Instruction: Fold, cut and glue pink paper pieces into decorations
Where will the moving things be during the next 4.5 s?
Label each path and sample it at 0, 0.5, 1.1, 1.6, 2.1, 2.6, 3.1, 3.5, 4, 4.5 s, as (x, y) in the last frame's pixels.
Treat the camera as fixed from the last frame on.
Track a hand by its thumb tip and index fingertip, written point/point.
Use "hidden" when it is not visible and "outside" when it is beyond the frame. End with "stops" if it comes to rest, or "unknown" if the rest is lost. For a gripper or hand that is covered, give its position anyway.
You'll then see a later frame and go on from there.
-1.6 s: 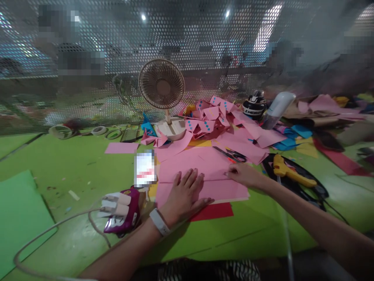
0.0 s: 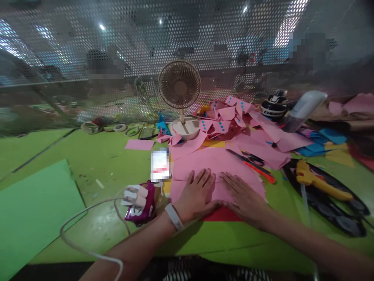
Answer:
left hand: (224, 205)/(217, 176) (217, 207)/(212, 176) unknown
right hand: (223, 203)/(220, 179) (223, 204)/(220, 178) (235, 202)/(233, 177) (230, 177)/(234, 175) (210, 184)/(221, 186) (252, 183)/(266, 188) (222, 185)/(233, 188) (225, 185)/(233, 188) stops

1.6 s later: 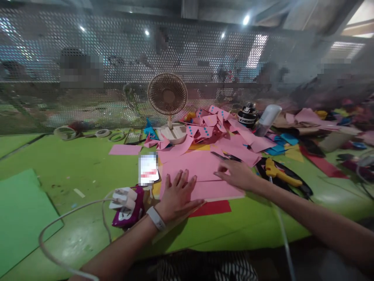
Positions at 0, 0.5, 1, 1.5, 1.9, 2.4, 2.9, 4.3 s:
folded pink paper sheet: (205, 190) (203, 190) (206, 188) (210, 190) (208, 191) (205, 190) (202, 191) (204, 176)
left hand: (202, 203)/(197, 178) (201, 203)/(197, 177) (201, 201)/(197, 176) (208, 196)/(203, 173) (209, 180)/(201, 187) (195, 185)/(183, 187) (172, 183)/(169, 180) (192, 162)/(190, 170)
right hand: (215, 175)/(219, 174) (198, 184)/(208, 185) (234, 180)/(244, 183) (209, 183)/(218, 186) (211, 184)/(218, 186) (209, 185)/(219, 186) (210, 185)/(221, 187) (215, 166)/(208, 162)

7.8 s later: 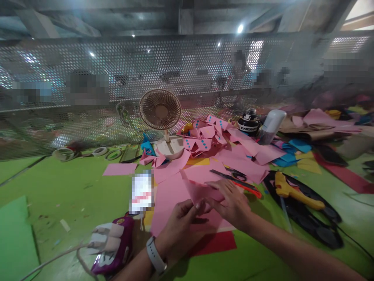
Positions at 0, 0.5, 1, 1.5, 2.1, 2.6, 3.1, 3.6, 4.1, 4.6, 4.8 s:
folded pink paper sheet: (200, 193) (193, 185) (194, 187) (193, 188) (193, 188) (194, 188) stops
left hand: (203, 204)/(207, 209) (193, 196)/(195, 201) (194, 196)/(192, 203) (194, 197)/(192, 206) (193, 196)/(193, 209) (193, 195)/(197, 200) (197, 195)/(199, 201) (198, 198)/(202, 205) (198, 198)/(200, 205) (198, 197)/(201, 198) (200, 197)/(202, 200)
right hand: (208, 198)/(208, 185) (211, 183)/(211, 185) (213, 180)/(214, 187) (213, 182)/(214, 189) (213, 183)/(215, 190) (221, 173)/(222, 185) (202, 197)/(202, 201) (206, 194)/(210, 211) (220, 178)/(224, 192) (200, 201)/(200, 202) (199, 203)/(204, 212)

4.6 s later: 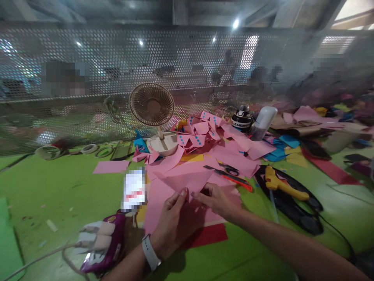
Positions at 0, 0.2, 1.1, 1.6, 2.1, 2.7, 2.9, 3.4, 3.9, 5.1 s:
folded pink paper sheet: (188, 183) (188, 184) (186, 183) (188, 184) (197, 163) (185, 181) stops
left hand: (190, 193)/(193, 194) (191, 193)/(194, 196) (184, 190)/(184, 199) (187, 197)/(189, 192) (167, 184)/(176, 178) (176, 188)/(178, 199) (178, 188)/(177, 199) (173, 186)/(174, 197) stops
right hand: (192, 197)/(192, 198) (191, 199)/(196, 207) (209, 171)/(209, 184) (204, 183)/(205, 194) (199, 174)/(202, 177) (212, 175)/(212, 177) (233, 172)/(233, 170) (234, 171)/(231, 169) (230, 166)/(229, 166) (233, 167)/(228, 164)

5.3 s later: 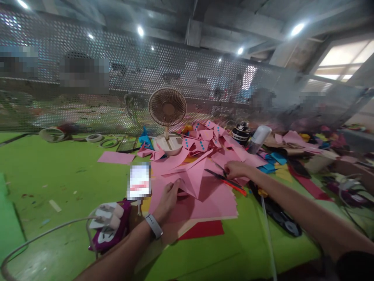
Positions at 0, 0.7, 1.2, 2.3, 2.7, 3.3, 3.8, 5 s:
folded pink paper sheet: (193, 177) (187, 175) (189, 175) (192, 174) (183, 165) stops
black-handled scissors: (223, 171) (212, 177) (211, 179) (204, 191) (203, 190) (200, 200) stops
left hand: (184, 180)/(183, 189) (179, 177)/(179, 186) (177, 177)/(178, 184) (190, 186)/(189, 194) (180, 175)/(177, 182) (182, 176)/(178, 183) stops
right hand: (230, 177)/(228, 175) (217, 181)/(219, 180) (213, 187)/(218, 186) (205, 194)/(208, 192) (203, 190)/(209, 198) (199, 207)/(205, 211) stops

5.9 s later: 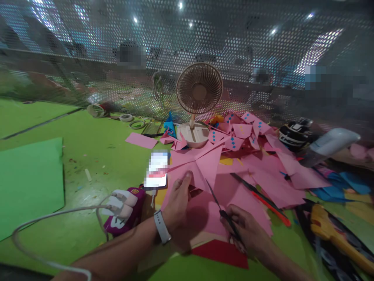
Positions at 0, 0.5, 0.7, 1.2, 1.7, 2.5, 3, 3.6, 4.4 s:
folded pink paper sheet: (205, 167) (206, 168) (206, 168) (208, 170) (209, 172) (212, 176) (213, 177) (214, 178) (216, 180)
left hand: (191, 172)/(190, 185) (193, 172)/(192, 186) (194, 172)/(192, 186) (197, 173)/(193, 190) (199, 174)/(195, 192) (200, 179)/(198, 195) (200, 180)/(199, 196) (202, 183)/(201, 199) (204, 186)/(203, 197)

